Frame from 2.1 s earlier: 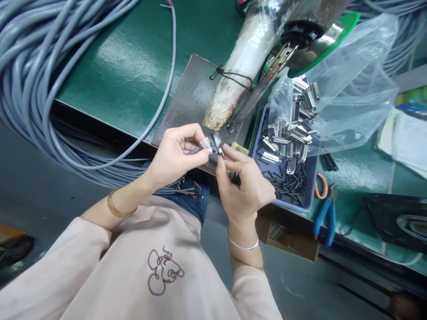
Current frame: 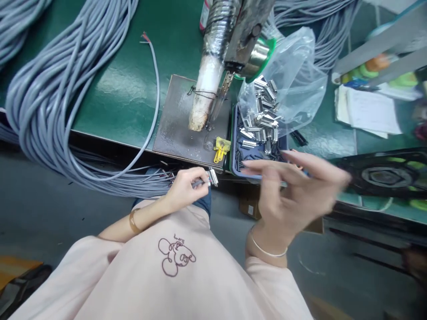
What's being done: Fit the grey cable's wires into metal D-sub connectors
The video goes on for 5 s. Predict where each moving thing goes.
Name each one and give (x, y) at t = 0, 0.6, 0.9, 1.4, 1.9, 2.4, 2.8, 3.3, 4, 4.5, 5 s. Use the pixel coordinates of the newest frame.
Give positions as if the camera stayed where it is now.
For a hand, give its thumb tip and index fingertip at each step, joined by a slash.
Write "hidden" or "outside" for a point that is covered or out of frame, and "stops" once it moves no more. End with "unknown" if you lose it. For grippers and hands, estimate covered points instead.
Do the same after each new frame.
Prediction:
grey cable with attached metal connector: (211, 178) (227, 205) (213, 204) stops
grey cable with exposed coloured wires: (151, 45) (151, 45) (151, 45) (145, 14) (192, 161) (208, 171) (204, 169) (200, 171) (198, 170) (202, 176) (197, 171)
metal D-sub connector: hidden hidden hidden hidden (252, 152) (223, 155) (214, 156) (210, 155) (212, 155) (204, 160) (209, 158)
left hand: (204, 185)/(205, 186) (204, 201)/(206, 200) (157, 81)/(157, 86) (149, 59)/(151, 51) (189, 178)/(188, 169) (212, 176)/(209, 168) (207, 173)/(204, 172) (205, 174)/(200, 174) (204, 173)/(199, 174) (202, 181)/(202, 183) (201, 174)/(197, 175)
right hand: (254, 168)/(262, 159) (252, 143)/(254, 147) (244, 145)/(249, 148) (276, 143)/(281, 148) (259, 155)/(268, 161) (224, 164)/(222, 162) (216, 166)/(214, 169) (213, 166)/(210, 165) (214, 168)/(211, 168) (209, 171)/(207, 173) (210, 173)/(210, 175)

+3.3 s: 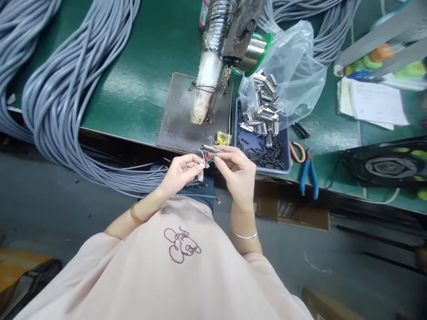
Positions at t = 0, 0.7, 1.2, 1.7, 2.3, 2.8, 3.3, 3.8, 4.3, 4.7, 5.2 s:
metal D-sub connector: (211, 148) (213, 148) (206, 153) (211, 151) (209, 153) (224, 149) (212, 149) (217, 150) stops
left hand: (207, 166)/(202, 167) (205, 165)/(201, 167) (204, 173)/(204, 176) (203, 167)/(200, 168) (202, 173)/(206, 175) (206, 167)/(201, 167) (212, 173)/(207, 173) stops
right hand: (214, 159)/(211, 158) (216, 160)/(213, 160) (211, 163)/(209, 165) (212, 165)/(211, 167) (213, 165)/(211, 166) (217, 165)/(217, 161) (213, 162)/(213, 164) stops

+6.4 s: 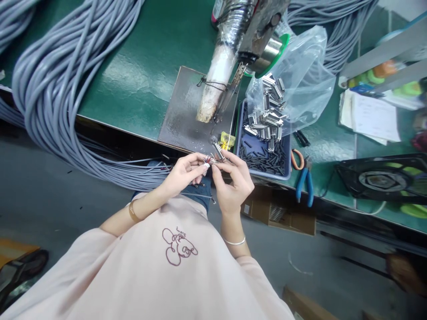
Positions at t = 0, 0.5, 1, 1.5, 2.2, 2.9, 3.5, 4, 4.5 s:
grey cable with exposed coloured wires: (205, 162) (195, 155) (197, 143) (198, 139) (199, 138) (201, 141) (200, 139) (200, 138) (200, 146)
metal D-sub connector: (219, 151) (224, 150) (212, 145) (213, 140) (213, 139) (213, 143) (211, 140) (212, 140) (214, 147)
left hand: (212, 168)/(209, 164) (203, 158)/(196, 159) (206, 147)/(196, 147) (206, 140)/(196, 144) (208, 140)/(199, 143) (206, 144)/(198, 146) (206, 141)/(197, 144) (206, 140)/(198, 143) (207, 149)/(201, 150)
right hand: (212, 167)/(214, 166) (224, 161)/(228, 165) (214, 158)/(218, 162) (216, 153)/(220, 158) (215, 151)/(218, 154) (213, 153)/(217, 156) (213, 152)/(217, 157) (212, 149)/(216, 153) (217, 154)/(220, 158)

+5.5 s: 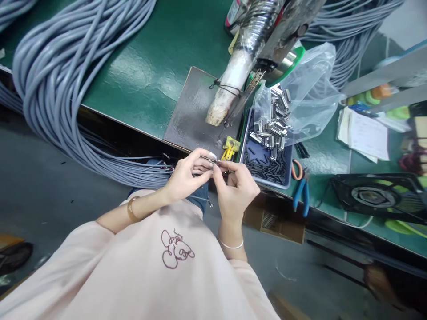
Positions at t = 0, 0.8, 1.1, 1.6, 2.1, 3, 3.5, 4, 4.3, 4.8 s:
grey cable with exposed coloured wires: (208, 163) (211, 167) (207, 161) (208, 160) (206, 149) (208, 142) (208, 143) (209, 142) (210, 141) (210, 147)
metal D-sub connector: (216, 162) (218, 167) (213, 163) (216, 160) (216, 148) (218, 144) (218, 142) (219, 141) (219, 140) (220, 148)
left hand: (215, 172)/(211, 161) (215, 176)/(213, 169) (213, 164)/(207, 161) (214, 164)/(207, 162) (213, 151)/(202, 152) (213, 146)/(204, 146) (214, 146)/(207, 148) (213, 145)/(207, 147) (213, 144)/(207, 146) (214, 152)/(208, 150)
right hand: (215, 166)/(219, 167) (219, 170)/(219, 176) (270, 177)/(279, 169) (219, 167)/(223, 170) (217, 161)/(221, 165) (218, 155)/(223, 160) (218, 153)/(221, 158) (219, 150)/(222, 154) (217, 150)/(221, 152) (220, 155)/(225, 160)

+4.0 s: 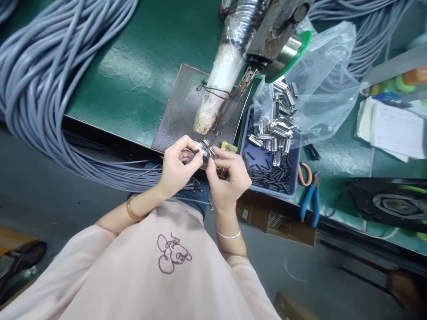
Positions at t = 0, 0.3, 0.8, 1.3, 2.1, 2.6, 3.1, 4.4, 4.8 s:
grey cable with exposed coloured wires: (199, 151) (199, 150) (199, 156) (197, 170) (193, 171) (196, 176) (197, 174) (197, 179) (193, 176)
metal D-sub connector: (209, 149) (210, 149) (211, 157) (207, 169) (201, 168) (204, 175) (207, 173) (207, 183) (203, 177)
left hand: (203, 154)/(197, 156) (203, 154)/(196, 156) (204, 163)/(198, 159) (204, 177)/(198, 171) (201, 178)/(195, 173) (203, 183)/(198, 175) (204, 182)/(196, 174) (202, 186)/(199, 184) (200, 180)/(195, 175)
right hand: (210, 160)/(213, 165) (208, 159)/(211, 163) (212, 165)/(216, 171) (215, 175)/(217, 173) (206, 176)/(203, 171) (201, 178)/(204, 182) (206, 177)/(209, 172) (212, 173)/(210, 174) (200, 180)/(203, 169)

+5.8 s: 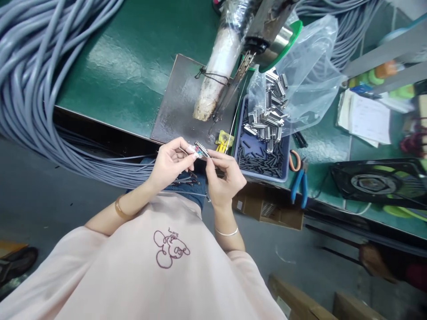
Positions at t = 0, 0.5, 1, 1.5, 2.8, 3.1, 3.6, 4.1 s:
grey cable with exposed coloured wires: (193, 152) (197, 140) (201, 137) (199, 140) (199, 140) (200, 146) (198, 151) (196, 165)
metal D-sub connector: (202, 149) (207, 138) (212, 135) (209, 140) (209, 138) (210, 145) (214, 151) (208, 163)
left hand: (199, 157)/(190, 156) (202, 145)/(193, 144) (203, 140)/(195, 139) (203, 142)/(194, 141) (201, 144)/(197, 147) (207, 149)/(201, 150) (202, 155)/(199, 153) (196, 177)/(202, 170)
right hand: (207, 160)/(210, 163) (211, 151)/(215, 156) (211, 146)/(215, 151) (208, 149)/(215, 157) (208, 147)/(214, 153) (212, 152)/(218, 158) (241, 155)/(242, 155) (209, 172)/(216, 175)

